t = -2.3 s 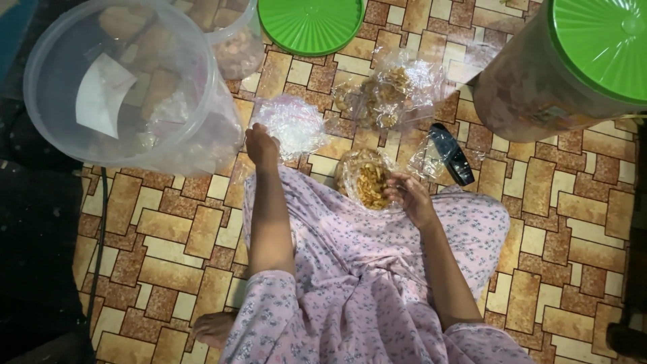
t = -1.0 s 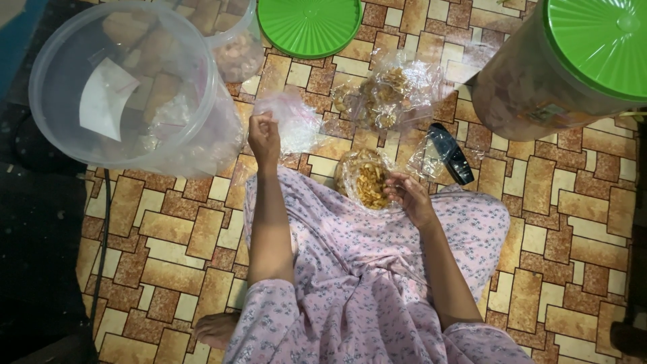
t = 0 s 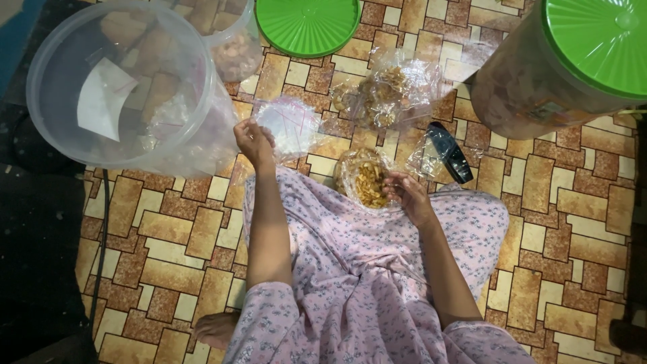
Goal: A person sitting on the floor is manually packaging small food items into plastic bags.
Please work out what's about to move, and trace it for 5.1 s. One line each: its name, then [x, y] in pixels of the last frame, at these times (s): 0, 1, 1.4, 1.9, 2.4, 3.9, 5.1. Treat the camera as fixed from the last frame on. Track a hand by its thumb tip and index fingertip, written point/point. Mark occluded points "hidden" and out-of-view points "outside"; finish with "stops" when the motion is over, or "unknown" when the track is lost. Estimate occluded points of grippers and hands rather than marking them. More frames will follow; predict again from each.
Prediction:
small clear zip bag: [259, 121] [274, 133] [273, 120] [313, 124] [311, 131] [352, 157] [368, 165]
left hand: [251, 120]/[252, 121] [266, 128]/[268, 126] [269, 117]/[267, 117] [297, 127]/[295, 123] [283, 121]/[282, 121] [338, 160]/[340, 157] [373, 178]/[359, 156]
right hand: [405, 179]/[391, 172] [405, 180]/[391, 172] [400, 181]/[387, 176] [316, 148]/[329, 118] [346, 127]/[339, 123] [366, 147]/[367, 151] [385, 170]/[380, 168]

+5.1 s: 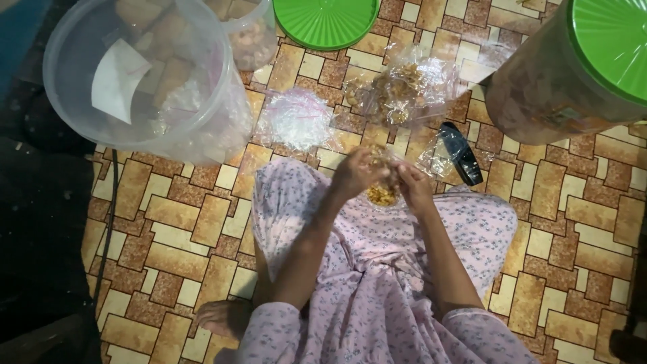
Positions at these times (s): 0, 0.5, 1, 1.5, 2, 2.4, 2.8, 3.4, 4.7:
small clear zip bag: [383, 162] [376, 161] [389, 181] [388, 184] [381, 175] [380, 171] [387, 179] stops
left hand: [387, 175]/[374, 153] [364, 162]/[367, 159] [383, 185]/[382, 181] [380, 187]/[380, 186] [370, 164]/[368, 166] [366, 157]/[363, 162] [386, 170]/[384, 167] [394, 186]/[391, 181] [390, 184]/[388, 182]
right hand: [400, 168]/[395, 166] [384, 174]/[384, 167] [397, 179]/[386, 182] [393, 185]/[391, 183] [396, 182]/[396, 181] [394, 185]/[393, 182] [396, 184]/[396, 183] [389, 186]/[390, 185] [386, 194]/[392, 184]

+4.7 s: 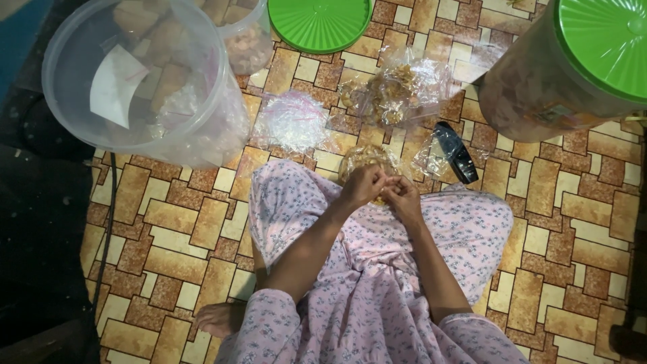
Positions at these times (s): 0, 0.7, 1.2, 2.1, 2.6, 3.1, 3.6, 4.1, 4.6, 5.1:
left hand: [386, 182]/[385, 181] [385, 180]/[383, 181] [386, 185]/[384, 183] [388, 186]/[381, 180] [383, 182]/[381, 178] [385, 185]/[385, 180] [368, 178]/[385, 153] [374, 168]/[381, 155] [371, 162]/[371, 144] [388, 177]/[396, 160]
right hand: [383, 192]/[389, 182] [386, 192]/[387, 181] [384, 189]/[388, 177] [385, 192]/[388, 177] [388, 186]/[394, 176] [383, 188]/[383, 181] [390, 189]/[388, 182] [392, 191]/[393, 185] [395, 190]/[396, 183] [396, 185]/[394, 180]

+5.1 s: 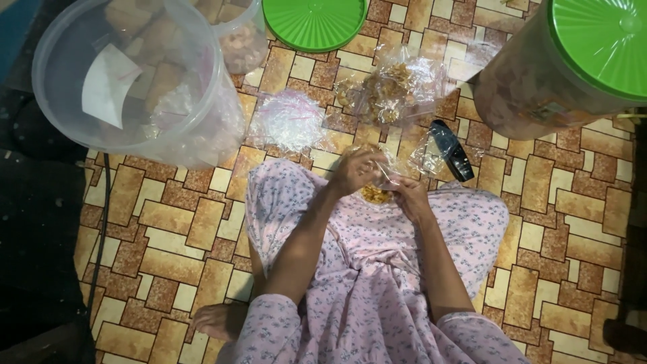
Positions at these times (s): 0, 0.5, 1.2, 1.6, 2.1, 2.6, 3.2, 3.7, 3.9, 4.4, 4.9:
small clear zip bag: [382, 174] [381, 179] [380, 179] [380, 181] [378, 181] [375, 177] [366, 156] [359, 154] stops
left hand: [384, 174]/[391, 157] [382, 186]/[386, 168] [378, 180]/[379, 173] [378, 176]/[376, 175] [376, 174]/[375, 171] [378, 180]/[379, 172] [363, 155]/[361, 152] stops
right hand: [391, 182]/[389, 177] [385, 186]/[384, 177] [382, 187]/[383, 177] [384, 184]/[381, 177] [382, 187]/[379, 180] [385, 186]/[381, 174] [377, 181]/[376, 169] [362, 183]/[357, 175] [362, 187]/[356, 176] [365, 197]/[360, 185] [365, 198]/[365, 185]

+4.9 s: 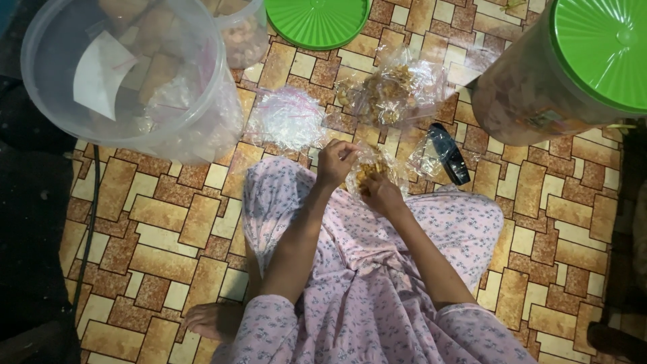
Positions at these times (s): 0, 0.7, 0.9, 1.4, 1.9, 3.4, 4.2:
pinch of golden snack pieces: hidden hidden hidden hidden [368, 186] [372, 180] [387, 153]
right hand: [363, 198]/[363, 186] [364, 200]/[365, 189] [366, 202]/[365, 191] [363, 199]/[362, 188] [361, 197]/[362, 190] [370, 187]/[370, 176] [382, 158]/[388, 158]

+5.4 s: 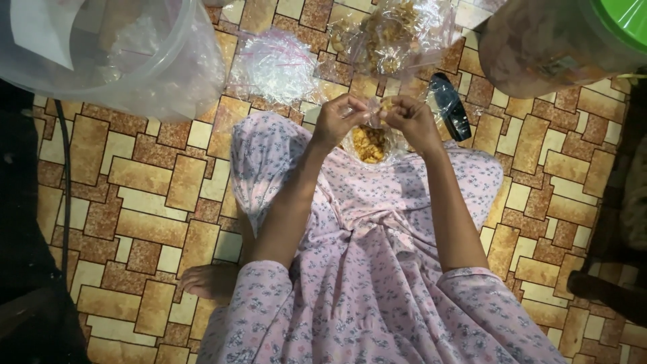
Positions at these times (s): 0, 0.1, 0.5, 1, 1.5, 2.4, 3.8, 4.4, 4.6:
pinch of golden snack pieces: [385, 107] [386, 107] [385, 112] [384, 113] [381, 115] [386, 113] [381, 116] [380, 123] [381, 122]
left hand: [370, 117]/[366, 108] [370, 117]/[367, 108] [372, 117]/[367, 109] [375, 117]/[370, 109] [375, 114]/[372, 99] [378, 126]/[377, 100] [375, 121]/[370, 91] [361, 113]/[367, 96] [368, 122]/[368, 103]
right hand: [383, 115]/[388, 102] [386, 115]/[392, 103] [383, 115]/[386, 107] [382, 113]/[383, 106] [382, 119]/[381, 111] [390, 120]/[385, 99] [381, 119]/[384, 101] [401, 109]/[407, 91] [400, 114]/[404, 93]

